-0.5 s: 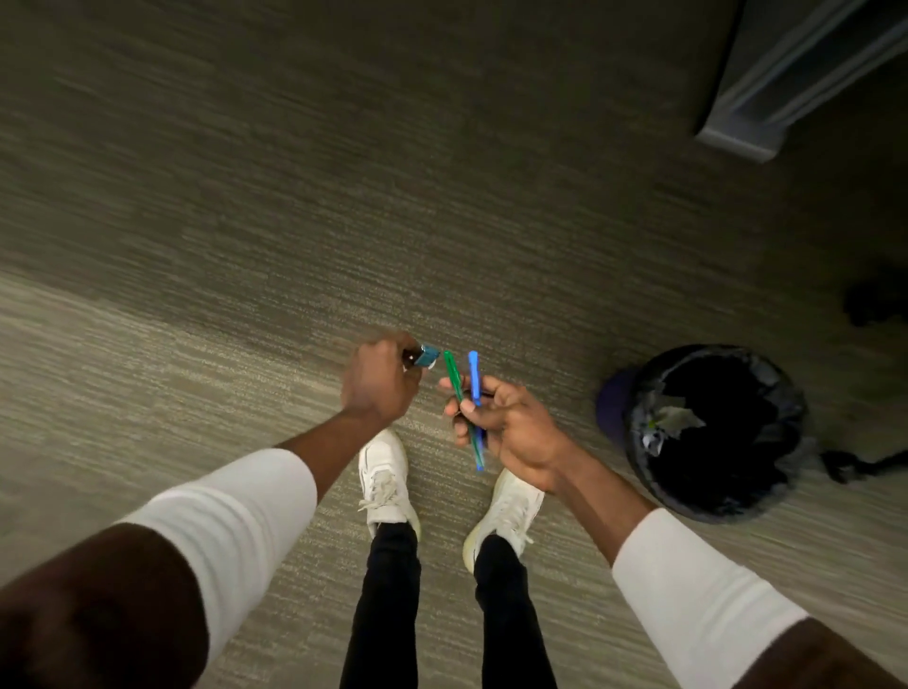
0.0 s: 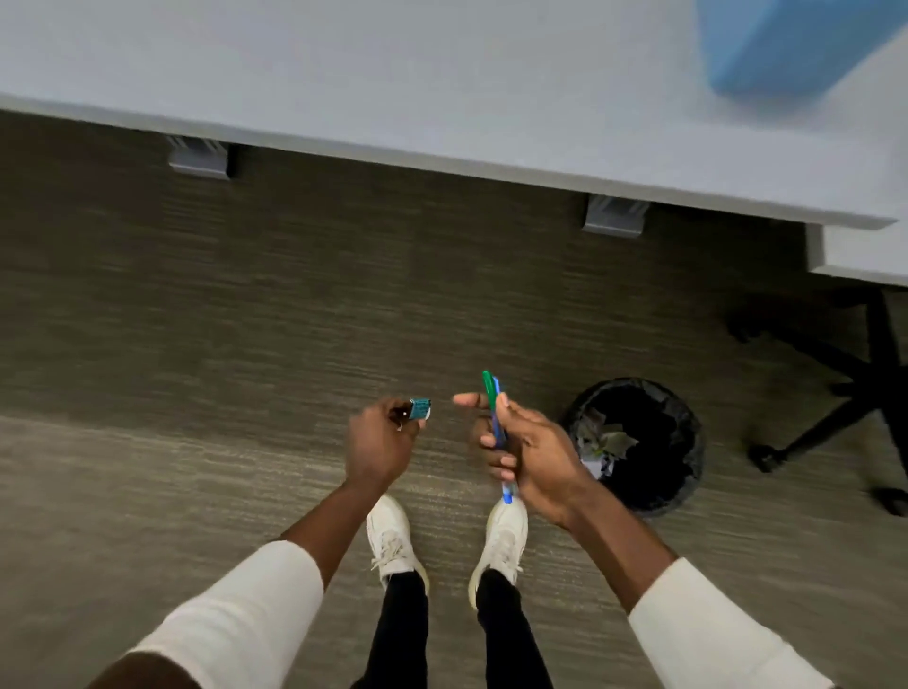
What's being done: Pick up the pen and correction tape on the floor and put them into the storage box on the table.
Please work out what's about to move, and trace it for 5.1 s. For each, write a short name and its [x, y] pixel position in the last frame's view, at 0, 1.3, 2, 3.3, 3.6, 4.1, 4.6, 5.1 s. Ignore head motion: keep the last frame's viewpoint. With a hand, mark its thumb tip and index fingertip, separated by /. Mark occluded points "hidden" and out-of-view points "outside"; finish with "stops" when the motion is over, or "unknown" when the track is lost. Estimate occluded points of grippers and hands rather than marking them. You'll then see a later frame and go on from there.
teal correction tape: [416, 411] [461, 263] outside outside outside outside outside outside
green and blue pen bunch: [499, 430] [610, 328] outside outside outside outside outside outside
left hand: [423, 421]/[412, 406] [465, 283]/[449, 233] outside outside outside outside [791, 2]/outside outside
right hand: [494, 399]/[457, 405] [609, 308]/[583, 265] outside outside outside outside outside outside

